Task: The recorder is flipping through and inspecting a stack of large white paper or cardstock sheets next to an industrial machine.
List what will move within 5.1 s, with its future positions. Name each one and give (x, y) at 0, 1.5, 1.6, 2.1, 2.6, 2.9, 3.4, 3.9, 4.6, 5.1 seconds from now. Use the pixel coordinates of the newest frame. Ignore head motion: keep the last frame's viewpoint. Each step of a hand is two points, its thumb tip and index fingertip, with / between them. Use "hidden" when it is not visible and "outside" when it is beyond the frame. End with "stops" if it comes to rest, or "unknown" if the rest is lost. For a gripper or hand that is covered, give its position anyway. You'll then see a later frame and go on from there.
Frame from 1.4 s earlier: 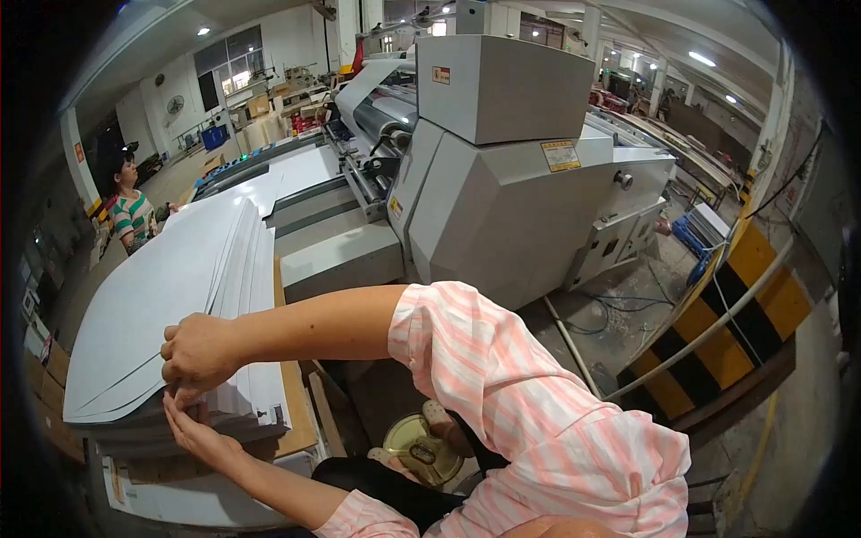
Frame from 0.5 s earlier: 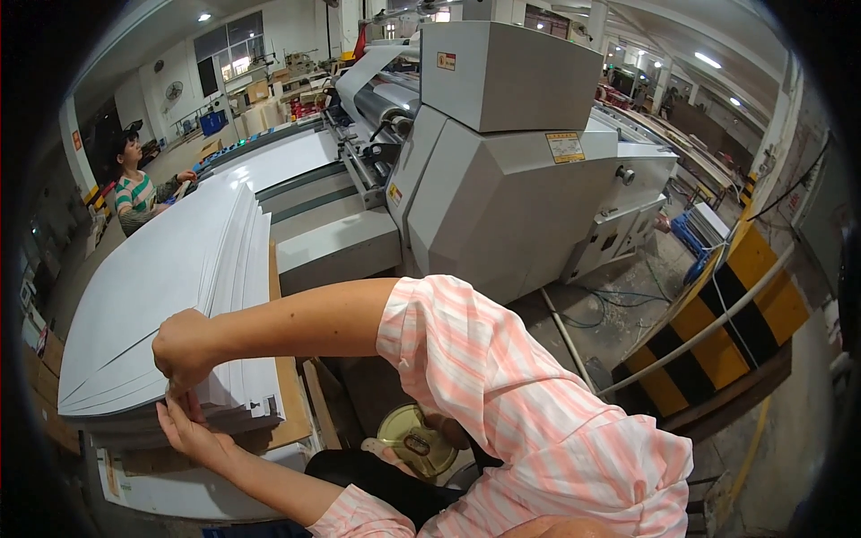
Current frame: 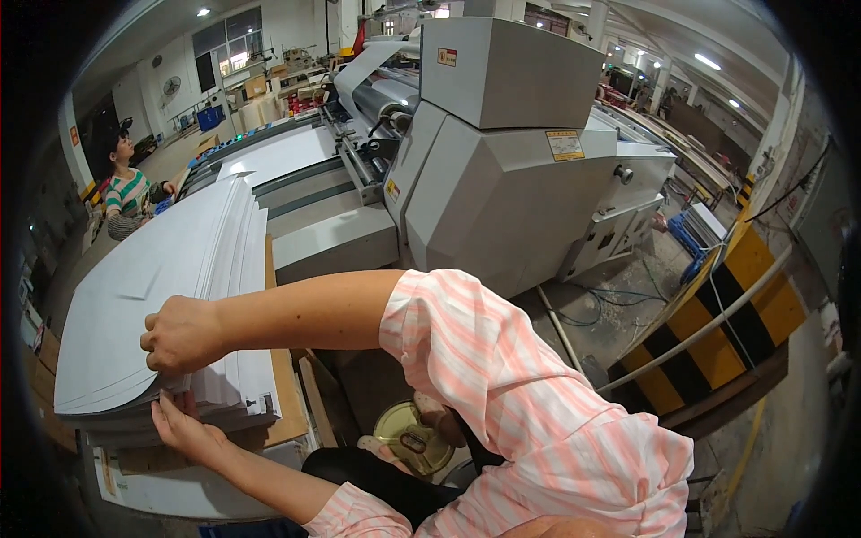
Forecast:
bunch of large white paper sheets: (148, 280) (153, 276) (154, 275) (153, 278) (151, 277) (140, 275) (117, 335) (101, 355) (106, 348) (96, 344)
left hand: (159, 389)/(153, 394) (162, 391)/(154, 397) (163, 391)/(156, 392) (159, 395)/(153, 395) (159, 391)/(155, 391) (153, 388)/(157, 382) (171, 378)/(176, 369) (177, 372)/(186, 368) stops
right hand: (172, 371)/(168, 359) (178, 358)/(183, 350) (181, 358)/(186, 348) (170, 382)/(172, 367) (164, 363)/(164, 352) (147, 353)/(158, 338) (175, 372)/(182, 356) (173, 353)/(170, 343) (181, 342)/(192, 331) (150, 310)/(156, 303)

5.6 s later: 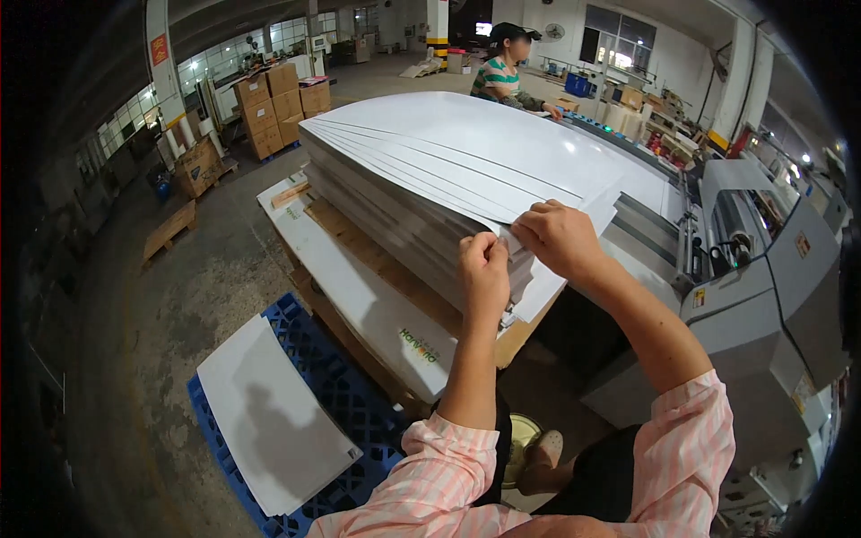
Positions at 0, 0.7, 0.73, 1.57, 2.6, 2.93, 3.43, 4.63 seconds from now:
bunch of large white paper sheets: (455, 151) (436, 149) (435, 148) (446, 152) (439, 149) stops
left hand: (500, 240)/(497, 243) (501, 246)/(500, 233) (500, 246)/(500, 233) (484, 234)/(469, 225) (494, 227)/(497, 241) (501, 234)/(502, 244) (494, 232)/(500, 242) (492, 231)/(501, 237)
right hand: (519, 230)/(527, 231) (523, 232)/(526, 230) (522, 233)/(525, 231) (504, 242)/(517, 235) (527, 220)/(523, 208) (521, 186)/(516, 193) (517, 221)/(507, 210) (514, 203)/(525, 199)

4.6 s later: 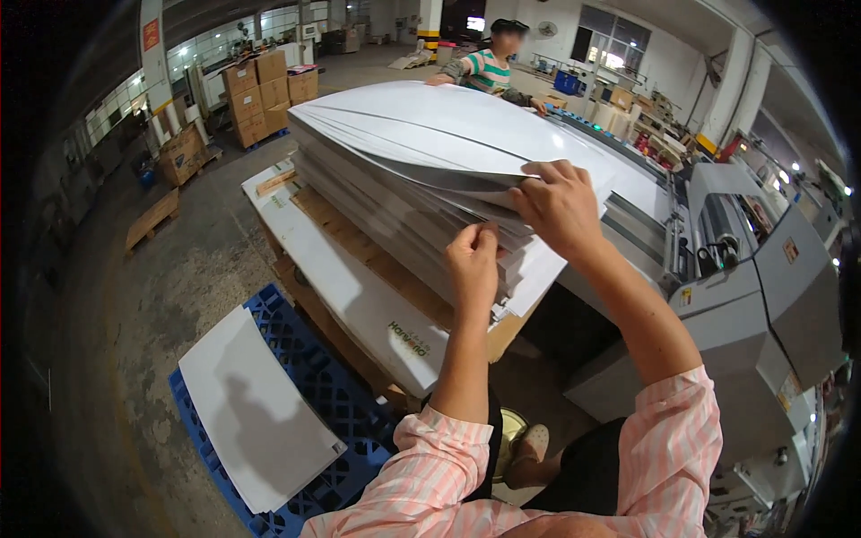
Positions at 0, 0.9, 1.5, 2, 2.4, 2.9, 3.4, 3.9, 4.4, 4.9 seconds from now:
bunch of large white paper sheets: (444, 132) (441, 140) (445, 136) (434, 134) (431, 115) (431, 140) (440, 127) (447, 141) (446, 138) (449, 128)
left hand: (492, 224)/(499, 230) (495, 224)/(500, 233) (493, 222)/(498, 224) (508, 233)/(506, 244) (508, 231)/(502, 248) (506, 232)/(504, 237) (505, 238)/(508, 230) (485, 227)/(461, 213) (481, 224)/(460, 214) (492, 220)/(500, 242)
right hand: (516, 196)/(527, 192) (517, 218)/(513, 212) (522, 218)/(515, 214) (532, 221)/(527, 199) (535, 133)/(524, 150) (516, 222)/(511, 214) (529, 193)/(522, 193) (541, 231)/(516, 219) (521, 210)/(526, 210) (519, 175)/(517, 185)

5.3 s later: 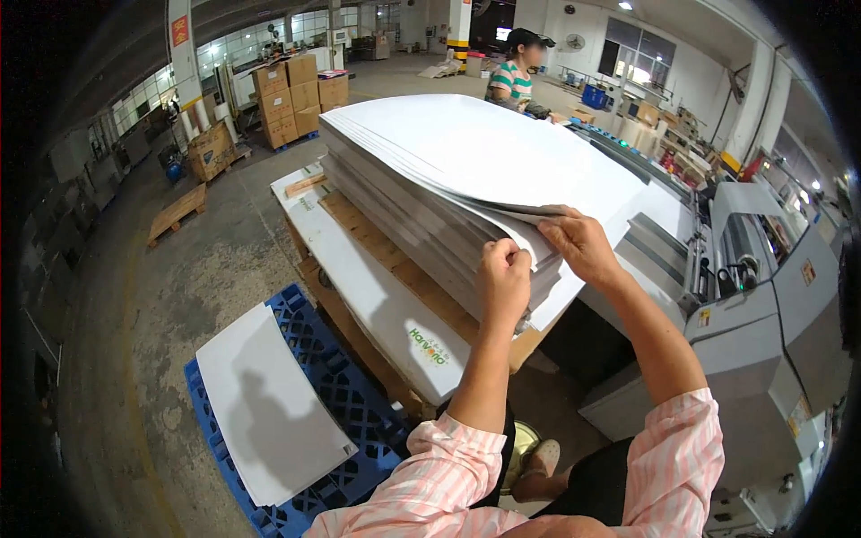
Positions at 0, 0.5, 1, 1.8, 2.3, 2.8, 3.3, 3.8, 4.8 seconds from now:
bunch of large white paper sheets: (471, 151) (464, 132) (472, 160) (467, 157) (500, 165) (511, 158) stops
left hand: (526, 249)/(521, 257) (523, 239)/(524, 243) (522, 242)/(521, 254) (523, 243)/(519, 254) (510, 245)/(511, 249) (493, 223)/(493, 227) (489, 206)/(490, 212) (484, 212)/(487, 216) (478, 205)/(477, 206)
right hand: (544, 224)/(543, 226) (566, 165)/(551, 184) (551, 256)/(541, 244) (494, 209)/(489, 210) (572, 261)/(564, 253) (605, 399)/(605, 394) (600, 406)/(602, 403) (603, 406)/(602, 407) (599, 409)/(595, 411)

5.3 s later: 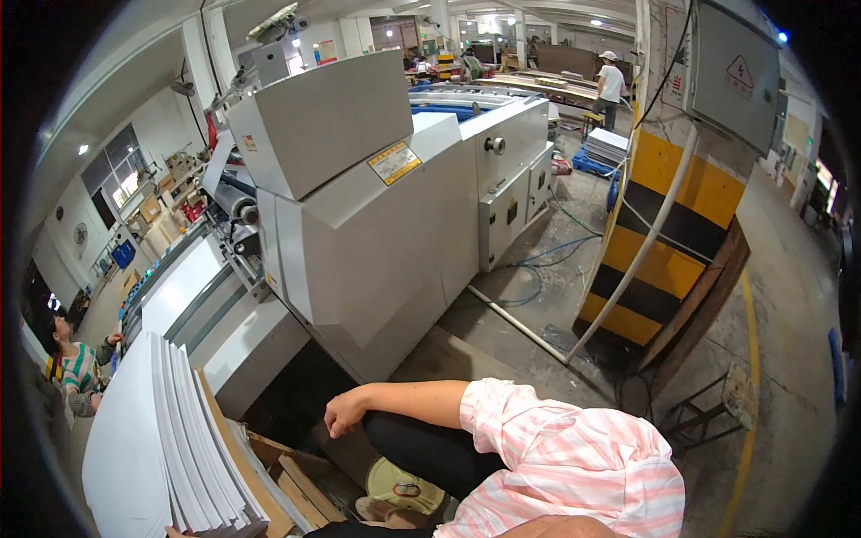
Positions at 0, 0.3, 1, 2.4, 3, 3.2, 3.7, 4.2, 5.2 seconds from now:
bunch of large white paper sheets: (126, 437) (126, 437) (126, 437) (126, 437) (126, 437) (126, 437) (126, 437) (126, 437) (126, 503)
right hand: (332, 438)/(335, 437) (337, 434)/(341, 433) (341, 427)/(345, 426) (340, 422)/(346, 420) (342, 421)/(346, 419) (342, 420)/(347, 419) (340, 420)/(346, 419) (337, 429)/(341, 426) (167, 511)/(165, 506)

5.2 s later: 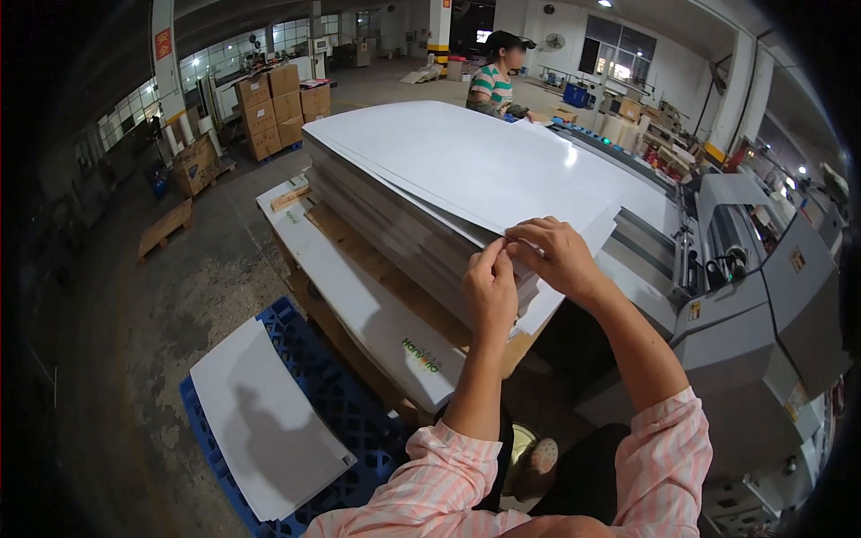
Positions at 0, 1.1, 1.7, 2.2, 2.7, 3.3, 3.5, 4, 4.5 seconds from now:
bunch of large white paper sheets: (455, 164) (445, 161) (418, 145) (401, 167) (427, 168) (448, 168) (455, 166) (473, 159) (515, 166)
left hand: (504, 251)/(506, 242) (499, 245)/(457, 235) (532, 255)/(525, 264) (520, 248)/(518, 238) (494, 245)/(468, 233) (492, 248)/(477, 238) (504, 251)/(479, 235) (506, 250)/(510, 258) (506, 259)/(503, 264)
right hand: (520, 244)/(516, 237) (520, 237)/(521, 236) (570, 197)/(563, 189) (542, 235)/(535, 224) (540, 245)/(535, 238) (519, 256)/(523, 252) (520, 242)/(520, 245) (526, 232)/(533, 230) (527, 240)/(538, 245)

